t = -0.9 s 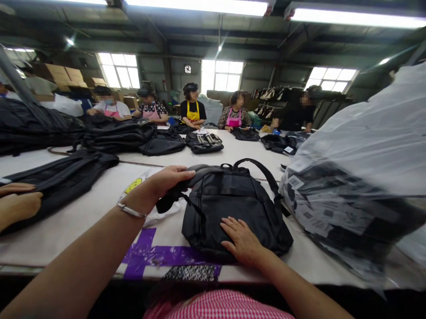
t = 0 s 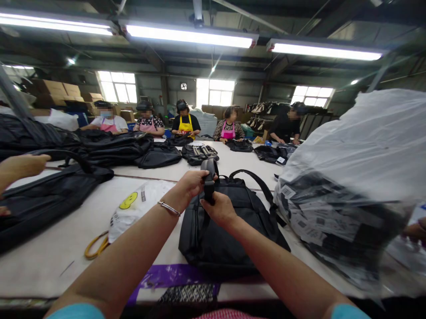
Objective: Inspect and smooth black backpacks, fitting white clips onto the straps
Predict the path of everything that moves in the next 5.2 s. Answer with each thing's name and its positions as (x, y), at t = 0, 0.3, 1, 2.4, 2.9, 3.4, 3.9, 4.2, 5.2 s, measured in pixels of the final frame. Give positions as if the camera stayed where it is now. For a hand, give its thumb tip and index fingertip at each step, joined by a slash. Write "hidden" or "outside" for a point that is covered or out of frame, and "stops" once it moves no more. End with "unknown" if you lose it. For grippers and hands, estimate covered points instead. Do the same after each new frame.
left hand: (210, 173)/(213, 173) (213, 183)/(212, 183) (210, 214)/(207, 217) (208, 246)/(198, 265) (199, 232)/(191, 248) (211, 211)/(208, 202) (212, 207)/(215, 195) (213, 211)/(217, 205) (205, 218)/(205, 219)
right hand: (201, 201)/(206, 204) (207, 211)/(204, 216) (222, 172)/(217, 174) (223, 179)/(221, 182) (222, 175)/(220, 177) (222, 172)/(218, 173) (209, 181)/(209, 182) (216, 178)/(216, 180) (215, 180)/(216, 182)

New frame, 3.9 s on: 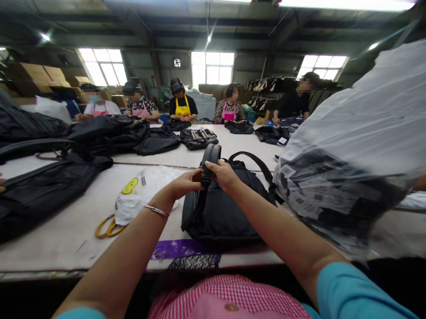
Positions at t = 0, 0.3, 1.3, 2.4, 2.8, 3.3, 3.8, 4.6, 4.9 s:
left hand: (210, 188)/(213, 176) (211, 191)/(215, 186) (204, 198)/(204, 199) (208, 193)/(210, 197) (205, 196)/(207, 199) (206, 194)/(202, 196) (207, 182)/(202, 190) (202, 201)/(200, 208) (203, 198)/(205, 204)
right hand: (206, 162)/(206, 164) (213, 160)/(213, 162) (212, 162)/(214, 164) (202, 173)/(208, 178) (204, 176)/(208, 180) (204, 177)/(207, 179) (203, 177)/(210, 178) (209, 157)/(212, 163) (209, 156)/(213, 162)

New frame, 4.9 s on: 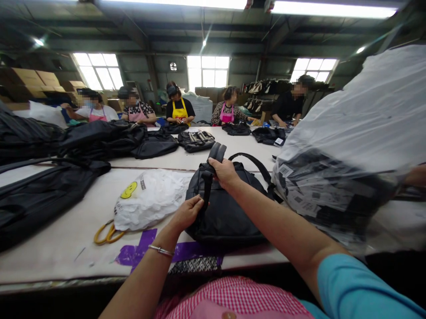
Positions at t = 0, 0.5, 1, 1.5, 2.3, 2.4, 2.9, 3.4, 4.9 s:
black backpack: (227, 205) (227, 205) (228, 204) (235, 201) (232, 204) (235, 203) (238, 203) (241, 203) (235, 205)
left hand: (204, 200)/(205, 207) (206, 200)/(206, 209) (209, 202)/(205, 211) (207, 193)/(203, 194) (195, 219)/(203, 203) (203, 211)/(210, 198) (237, 176)/(246, 183) (239, 149)/(246, 150) (240, 159)/(242, 162)
right hand: (209, 159)/(212, 164) (213, 159)/(214, 162) (217, 153)/(218, 159) (231, 188)/(230, 191) (268, 186)/(265, 186) (266, 185)/(262, 185) (253, 216)/(246, 204) (261, 193)/(259, 196) (264, 191)/(268, 205)

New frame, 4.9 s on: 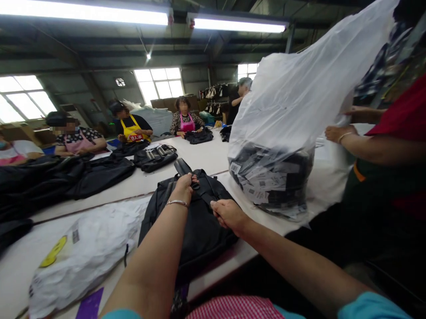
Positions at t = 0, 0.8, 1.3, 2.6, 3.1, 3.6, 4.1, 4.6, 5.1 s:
right hand: (210, 201)/(217, 214) (230, 214)/(237, 229) (199, 197)/(203, 192) (202, 198)/(203, 195) (205, 193)/(204, 191) (202, 191)/(201, 184) (202, 205)/(201, 204) (206, 206)/(199, 195) (207, 205)/(195, 195)

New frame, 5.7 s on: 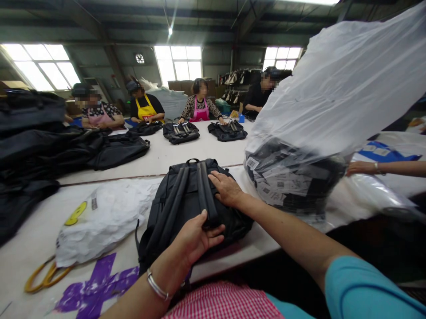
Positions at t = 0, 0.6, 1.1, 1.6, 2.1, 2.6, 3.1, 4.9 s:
black backpack: (195, 209) (196, 209) (198, 207) (199, 208) (199, 208) (195, 208) (193, 209) (175, 211)
left hand: (208, 212)/(212, 215) (215, 225)/(212, 216) (213, 223)/(213, 216) (213, 226)/(214, 218) (213, 228)/(216, 219) (211, 198)/(217, 203) (209, 202)/(212, 206) (191, 214)/(197, 222)
right hand: (218, 195)/(209, 177) (218, 194)/(204, 181) (218, 190)/(203, 182) (214, 190)/(207, 190) (214, 195)/(209, 199) (209, 199)/(205, 198) (230, 198)/(232, 189) (168, 160)/(171, 160)

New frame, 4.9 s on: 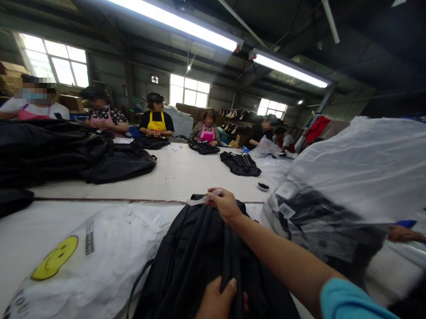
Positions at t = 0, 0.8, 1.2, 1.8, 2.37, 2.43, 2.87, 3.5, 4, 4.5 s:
black backpack: (210, 266) (222, 267) (224, 260) (227, 278) (234, 277) (235, 278) (231, 281) (229, 283) (231, 281) (234, 279)
white plastic strap clip: (203, 199) (240, 223) (244, 219) (264, 277) (266, 298) (264, 296) (276, 304) outside (261, 264) (267, 296)
left hand: (238, 276)/(239, 288) (241, 278)/(237, 288) (239, 276)/(234, 286) (239, 278)/(245, 289) (247, 280)/(251, 289) (249, 280)/(252, 289) (253, 282)/(249, 283) (253, 296)/(255, 305) unknown
right hand: (207, 194)/(205, 192) (238, 206)/(240, 203) (240, 211)/(240, 211) (267, 283)/(259, 269) (267, 299)/(269, 301) (264, 298)/(266, 300) (250, 274)/(253, 288) (246, 272)/(254, 282) (264, 267)/(260, 265) (255, 287)/(257, 288)

